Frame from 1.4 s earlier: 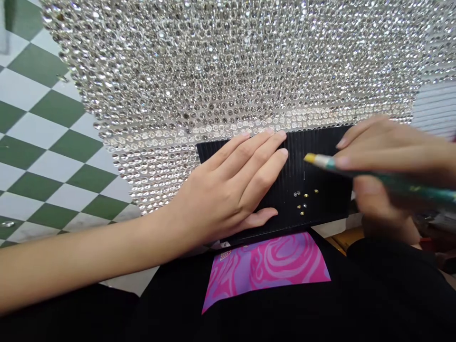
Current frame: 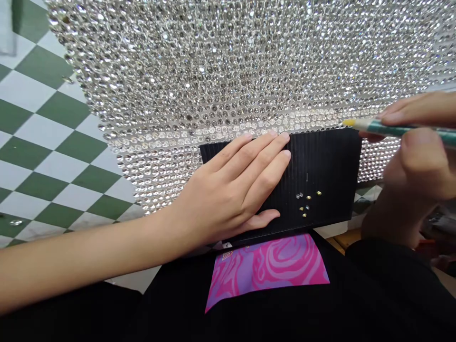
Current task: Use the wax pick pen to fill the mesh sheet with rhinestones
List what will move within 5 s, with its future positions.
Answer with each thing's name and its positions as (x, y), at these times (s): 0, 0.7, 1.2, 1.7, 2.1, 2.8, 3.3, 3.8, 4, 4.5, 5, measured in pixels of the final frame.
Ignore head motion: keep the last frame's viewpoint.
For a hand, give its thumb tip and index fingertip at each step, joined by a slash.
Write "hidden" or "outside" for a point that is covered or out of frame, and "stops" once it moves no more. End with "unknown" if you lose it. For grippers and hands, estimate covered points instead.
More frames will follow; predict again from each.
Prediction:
teal wax pick pen with yellow tip: (398, 164) (419, 127) (399, 136) (385, 158) (367, 186) (411, 119) (389, 147) (365, 180) (355, 185) (350, 194) (407, 125)
left hand: (278, 207)/(296, 158) (279, 208)/(289, 157) (273, 203)/(298, 186) (255, 208)/(279, 190) (254, 206)/(280, 188) (254, 205)/(282, 187) stops

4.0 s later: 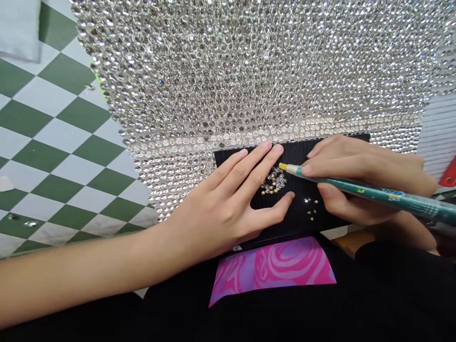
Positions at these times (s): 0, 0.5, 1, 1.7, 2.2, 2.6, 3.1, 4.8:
teal wax pick pen with yellow tip: (367, 192) (362, 200) (415, 135) (417, 127) (409, 130) (415, 128) (407, 127) (407, 127)
right hand: (311, 185)/(301, 185) (310, 185)/(301, 185) (378, 126)/(363, 121) (390, 121)/(371, 113) (374, 122)/(364, 118) (388, 116)/(368, 116) (376, 118)/(363, 113) (375, 117)/(365, 97)

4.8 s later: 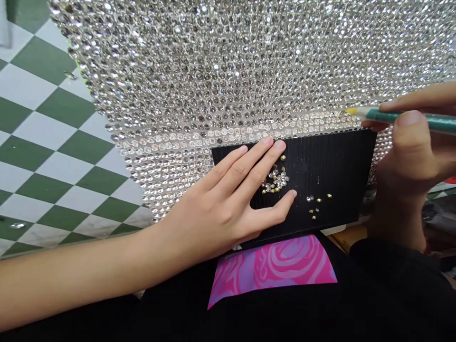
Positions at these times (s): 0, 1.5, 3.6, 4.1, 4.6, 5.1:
teal wax pick pen with yellow tip: (420, 122) (387, 191) hidden (373, 206) (410, 131) (410, 130)
right hand: (386, 110)/(376, 89) (372, 183)/(345, 166) unknown

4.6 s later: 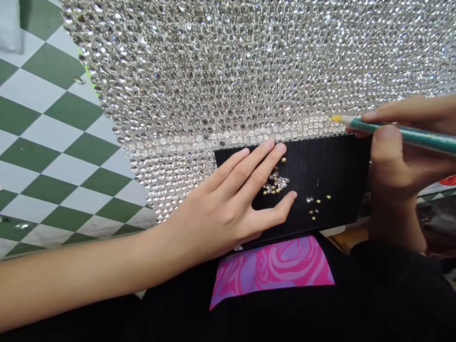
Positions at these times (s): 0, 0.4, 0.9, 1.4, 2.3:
teal wax pick pen with yellow tip: (406, 135) (405, 135) (406, 136) (403, 178) (364, 197)
right hand: (374, 124)/(361, 122) (365, 127)/(354, 120) (367, 125)/(354, 122) (362, 187)/(351, 159) (316, 187)/(299, 187)

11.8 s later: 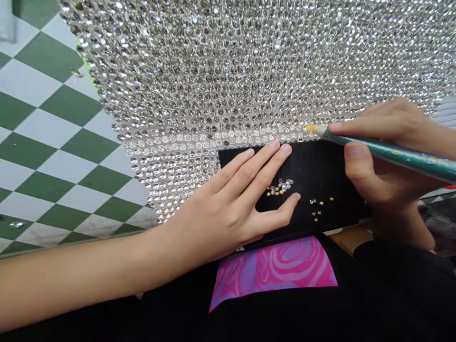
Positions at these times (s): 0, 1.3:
teal wax pick pen with yellow tip: (386, 151) (391, 173)
right hand: (340, 145)/(323, 133) (365, 159)/(337, 148)

